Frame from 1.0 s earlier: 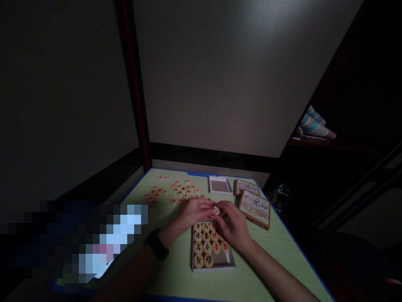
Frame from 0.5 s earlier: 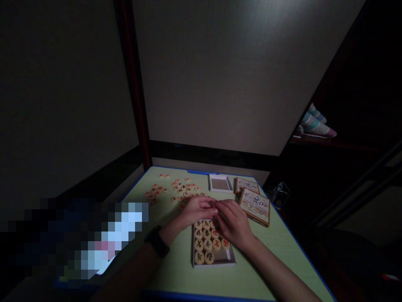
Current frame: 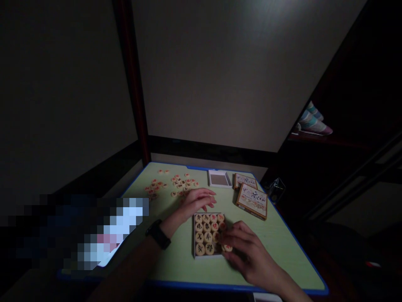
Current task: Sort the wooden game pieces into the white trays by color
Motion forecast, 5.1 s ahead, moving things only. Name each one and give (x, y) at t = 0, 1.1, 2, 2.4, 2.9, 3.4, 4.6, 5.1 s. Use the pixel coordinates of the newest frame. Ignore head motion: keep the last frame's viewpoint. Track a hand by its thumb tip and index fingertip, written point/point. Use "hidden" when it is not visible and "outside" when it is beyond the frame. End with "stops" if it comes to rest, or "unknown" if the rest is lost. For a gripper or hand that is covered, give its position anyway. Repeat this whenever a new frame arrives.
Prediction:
round wooden piece with red character: hidden hidden (181, 201) (181, 201) hidden hidden (205, 194) (207, 197)
left hand: (215, 200)/(216, 196) (213, 203)/(215, 197) (175, 183)/(175, 186) (176, 186)/(176, 189) (183, 203)/(185, 201) (184, 203)/(187, 202) (209, 192)/(205, 192) (210, 192)/(207, 193)
right hand: (224, 254)/(216, 244) (225, 270)/(223, 256) (216, 204)/(215, 208) (192, 195)/(187, 196) (188, 197)/(188, 194) (206, 199)/(203, 196) (211, 198)/(210, 194) (210, 199)/(208, 196)

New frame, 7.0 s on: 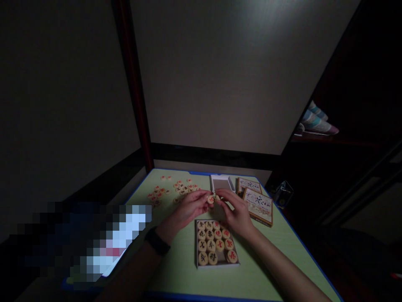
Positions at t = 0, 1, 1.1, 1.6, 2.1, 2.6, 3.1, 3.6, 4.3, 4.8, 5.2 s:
printed cardboard box lid: (258, 206) (258, 206) (258, 206) (258, 206) (258, 206) (258, 206) (258, 206) (258, 206) (255, 205) (243, 214) (216, 234)
round wooden piece with red character: (210, 200) (212, 203) (213, 202) (212, 204) (222, 253) (224, 254) (223, 257) (222, 257) (222, 257) (222, 257) hidden
round wooden piece with red character: (210, 204) (211, 205) (211, 205) (211, 208) (222, 257) hidden hidden hidden hidden hidden hidden
left hand: (210, 197)/(211, 196) (213, 202)/(211, 200) (213, 203)/(209, 202) (214, 207)/(208, 203) (206, 193)/(203, 194) (206, 195)/(203, 194) (206, 194)/(203, 195) (204, 195)/(202, 195) (212, 199)/(215, 205) (202, 208)/(208, 202) (207, 202)/(210, 196)
right hand: (219, 201)/(213, 196) (212, 207)/(213, 194) (213, 206)/(213, 193) (211, 209)/(210, 200) (222, 265)/(215, 253) (225, 263)/(218, 258) (221, 268)/(219, 261) (231, 236)/(228, 227) (251, 219)/(248, 193) (246, 241)/(238, 202) (221, 273)/(209, 220)

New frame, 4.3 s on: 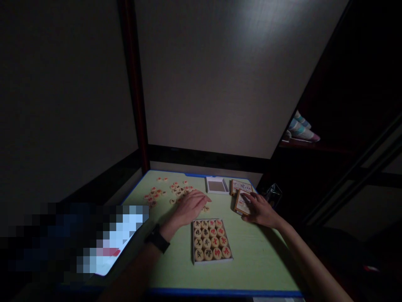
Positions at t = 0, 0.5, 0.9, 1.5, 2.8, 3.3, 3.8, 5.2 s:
printed cardboard box lid: (247, 206) (237, 214) (212, 233) (208, 243) (229, 213) (224, 210) hidden (214, 184)
white tray with bare brown bottom: (217, 185) (217, 185) (217, 185) (217, 185) (217, 185) (216, 172) (218, 218) (208, 214)
left hand: (208, 200)/(211, 206) (198, 209)/(204, 203) (202, 203)/(205, 197) (202, 236)/(203, 218) (213, 202)/(216, 197) (205, 185)/(211, 186) (188, 250)/(208, 240) (196, 233)/(202, 233)
right hand: (244, 219)/(241, 194) (239, 238)/(232, 203) (216, 269)/(205, 220) (210, 281)/(199, 230) (230, 227)/(225, 213) (225, 225)/(217, 211) unknown

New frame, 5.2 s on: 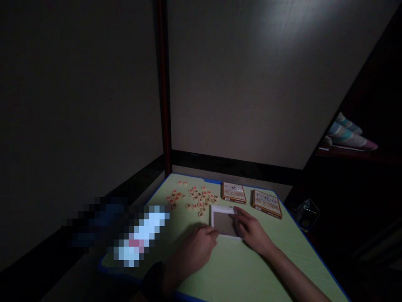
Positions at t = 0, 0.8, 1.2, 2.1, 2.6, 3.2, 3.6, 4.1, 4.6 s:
white tray with bare brown bottom: (226, 223) (230, 236) (229, 231) stops
left hand: (213, 242)/(220, 242) (221, 209)/(220, 214) (245, 248)/(239, 248) (248, 250)/(242, 247) (242, 247)/(238, 245) (240, 243)/(238, 244) (241, 248)/(237, 244) (241, 247)/(236, 244) (231, 225)/(230, 231)
right hand: (238, 223)/(228, 217) (237, 219)/(234, 221) (224, 202)/(218, 199) (206, 188)/(202, 190) (194, 185)/(191, 188) (181, 190)/(177, 190) (198, 187)/(195, 190) (198, 191)/(194, 191) (205, 187)/(201, 182)

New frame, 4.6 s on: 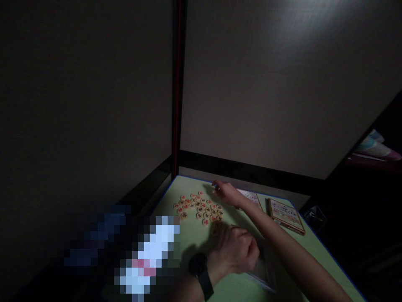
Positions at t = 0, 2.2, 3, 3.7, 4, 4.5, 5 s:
small round wooden piece with red character: hidden (256, 235) (250, 236) (247, 237) (244, 237) (240, 237) (238, 237)
small round wooden piece: hidden (247, 230) (238, 238) (240, 238) hidden hidden hidden
left hand: (253, 244)/(251, 250) (250, 219)/(242, 235) (230, 229)/(238, 227) (235, 233)/(241, 236) (235, 233)/(241, 239) (246, 248)/(241, 244) (241, 244)/(239, 237)
right hand: (217, 194)/(212, 188) (254, 239)/(250, 227) (241, 242)/(238, 240) (245, 239)/(246, 239) (240, 244)/(236, 239) (248, 247)/(241, 238) (259, 243)/(255, 230)

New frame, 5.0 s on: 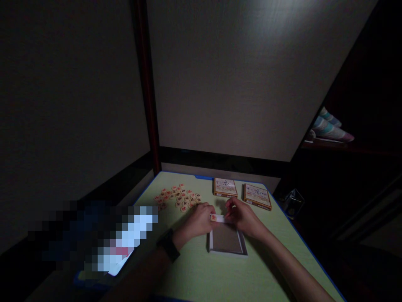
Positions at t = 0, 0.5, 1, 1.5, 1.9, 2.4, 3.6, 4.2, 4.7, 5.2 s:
left hand: (216, 224)/(215, 219) (211, 222)/(214, 221) (211, 221)/(214, 221) (212, 222)/(213, 221) (212, 222)/(214, 220) (211, 223)/(214, 220) (180, 212)/(185, 212) (186, 213)/(192, 213) (207, 222)/(206, 222) (211, 234)/(209, 232)
right hand: (230, 220)/(226, 210) (232, 217)/(226, 211) (231, 217)/(224, 215) (232, 216)/(225, 215) (233, 216)/(225, 215) (232, 216)/(225, 215) (229, 211)/(223, 213) (231, 212)/(223, 212) (201, 193)/(195, 194) (194, 192)/(191, 192)

